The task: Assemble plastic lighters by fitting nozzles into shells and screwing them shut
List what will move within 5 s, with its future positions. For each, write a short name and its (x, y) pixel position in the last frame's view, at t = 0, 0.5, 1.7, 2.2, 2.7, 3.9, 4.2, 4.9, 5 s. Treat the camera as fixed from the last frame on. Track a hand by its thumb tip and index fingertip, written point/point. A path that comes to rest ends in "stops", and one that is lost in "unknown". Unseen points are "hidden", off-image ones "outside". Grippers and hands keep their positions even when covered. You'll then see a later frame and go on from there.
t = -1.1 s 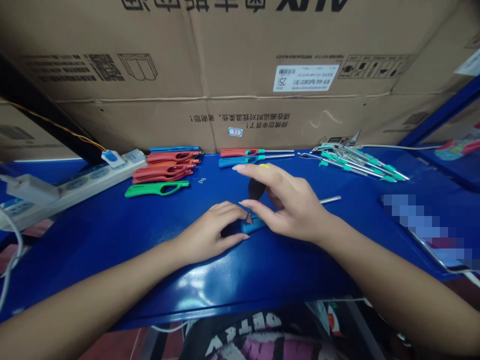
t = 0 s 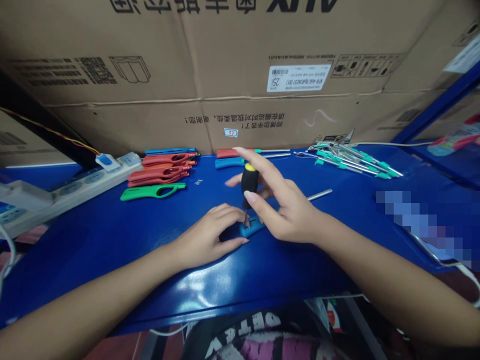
black and yellow screwdriver: (249, 188) (259, 200) (256, 200) (250, 199) (265, 204) (248, 192) (248, 194) (247, 201) (251, 202)
right hand: (247, 200)/(236, 157) (242, 212)/(234, 185) (256, 201)/(237, 179) (257, 198)/(235, 179) (249, 210)/(239, 189) (254, 193)/(232, 168) (257, 194)/(233, 168) (257, 202)/(228, 181) (252, 209)/(233, 190)

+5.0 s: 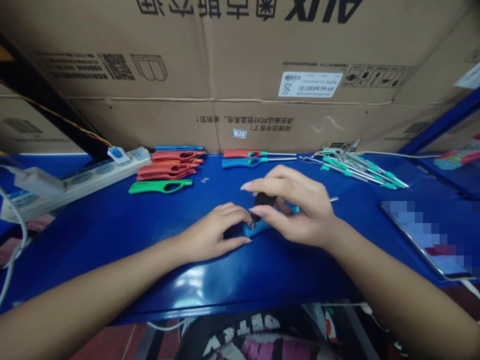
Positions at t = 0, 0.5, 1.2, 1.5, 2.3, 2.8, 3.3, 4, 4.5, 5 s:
black and yellow screwdriver: (263, 201) (265, 195) (260, 196) (264, 192) (261, 192) (253, 209) (261, 207) (258, 204) (258, 204) (268, 201)
right hand: (263, 208)/(245, 189) (271, 189)/(251, 163) (262, 196)/(245, 166) (259, 194)/(247, 170) (268, 182)/(254, 159) (260, 211)/(237, 193) (260, 209)/(241, 192) (259, 202)/(239, 180) (262, 204)/(237, 183) (255, 206)/(244, 186)

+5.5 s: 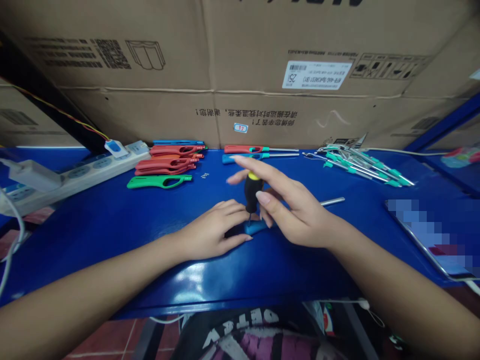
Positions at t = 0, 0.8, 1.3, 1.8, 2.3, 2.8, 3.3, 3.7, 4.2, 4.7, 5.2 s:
black and yellow screwdriver: (252, 194) (259, 202) (259, 200) (266, 207) (339, 151) (337, 153) hidden hidden hidden hidden hidden
blue lighter with metal nozzle: (259, 226) (265, 225) (264, 226) (254, 229) (265, 218) (254, 149) (254, 146) (262, 145) (260, 145) (259, 145) (254, 146)
left hand: (251, 239)/(260, 224) (251, 239)/(260, 224) (252, 238)/(259, 224) (252, 239)/(258, 225) (237, 220)/(243, 212) (238, 154)/(239, 150) (239, 147)/(239, 145) (254, 161)/(257, 150) (257, 162)/(259, 151) (254, 162)/(254, 157) (239, 160)/(240, 156)
right hand: (259, 200)/(234, 172) (263, 199)/(239, 184) (258, 201)/(236, 185) (242, 218)/(240, 200) (318, 151)/(316, 148) (324, 154)/(320, 154) (311, 174)/(306, 168) (312, 173)/(304, 167) (309, 172)/(303, 165) (308, 173)/(303, 166) (314, 172)/(306, 165)

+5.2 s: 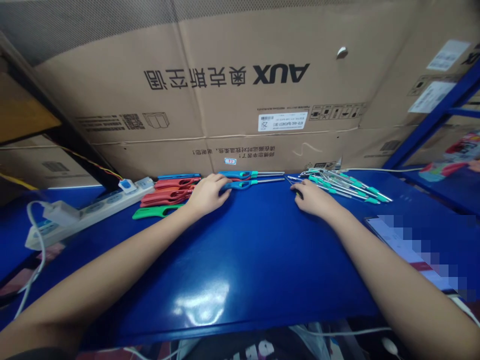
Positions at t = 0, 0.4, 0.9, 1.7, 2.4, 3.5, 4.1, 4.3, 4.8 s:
red lighter shell cover half: hidden hidden (172, 190) (246, 231) (242, 214) (240, 224) (239, 223) (240, 222) (228, 217)
red lighter shell base half: hidden hidden (172, 193) (247, 235) (245, 229) (247, 243) (246, 242) stops
left hand: (228, 189)/(230, 185) (188, 195)/(179, 192) (178, 192)/(175, 197) (237, 240)/(240, 218) (233, 237)/(234, 215) (229, 244)/(242, 234) (227, 238)/(237, 231) (229, 239)/(239, 228) (231, 245)/(232, 237)
right hand: (297, 195)/(291, 188) (299, 197)/(295, 189) (294, 198)/(293, 190) (263, 243)/(269, 237) (262, 213)/(268, 216) (263, 234)/(261, 230) (263, 232)/(259, 230) (290, 190)/(288, 191) (322, 182)/(322, 180)

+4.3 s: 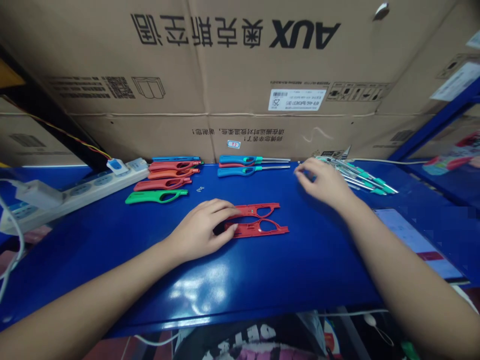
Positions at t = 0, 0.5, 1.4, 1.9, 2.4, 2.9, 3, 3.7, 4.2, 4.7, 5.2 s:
red lighter shell cover half: (250, 210) (237, 204) stops
red lighter shell base half: (255, 229) (251, 227) (237, 223) (237, 223) (237, 223) (237, 223) (237, 223) (240, 225) stops
metal lighter nozzle with wires: hidden hidden (270, 196) (266, 205) (262, 207) (264, 202) (264, 207) (268, 225) (266, 232) (265, 232) (267, 224)
left hand: (235, 227)/(244, 216) (237, 233)/(237, 225) (231, 215)/(235, 199) (226, 197)/(230, 197) (234, 210)/(233, 207) (233, 213)/(236, 205) (232, 211)/(235, 205) (233, 223)/(243, 219) (232, 223)/(239, 221) (232, 224)/(240, 224) (234, 227)/(243, 226)
right hand: (299, 178)/(296, 178) (330, 172)/(330, 169) (278, 202)/(276, 198) (270, 212)/(269, 206) (267, 211)/(265, 209) (269, 208)/(269, 206) (268, 212)/(267, 208) (275, 227)/(274, 228) (270, 243)/(281, 235) (270, 240)/(285, 236) (269, 230)/(271, 224)

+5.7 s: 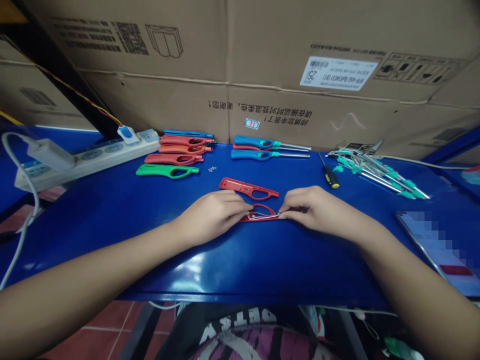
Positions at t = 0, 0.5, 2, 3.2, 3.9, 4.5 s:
red lighter shell base half: (251, 215) (251, 217) (243, 229) (242, 228) (250, 217) (253, 215)
left hand: (248, 214)/(255, 212) (249, 214)/(256, 213) (250, 213)/(256, 209) (252, 233)/(250, 222) (249, 223)/(258, 214) (248, 218)/(260, 210)
right hand: (280, 215)/(282, 219) (290, 221)/(288, 228) (260, 227)/(266, 224) (269, 229)/(269, 230) (269, 216)/(265, 217) (268, 219)/(263, 216)

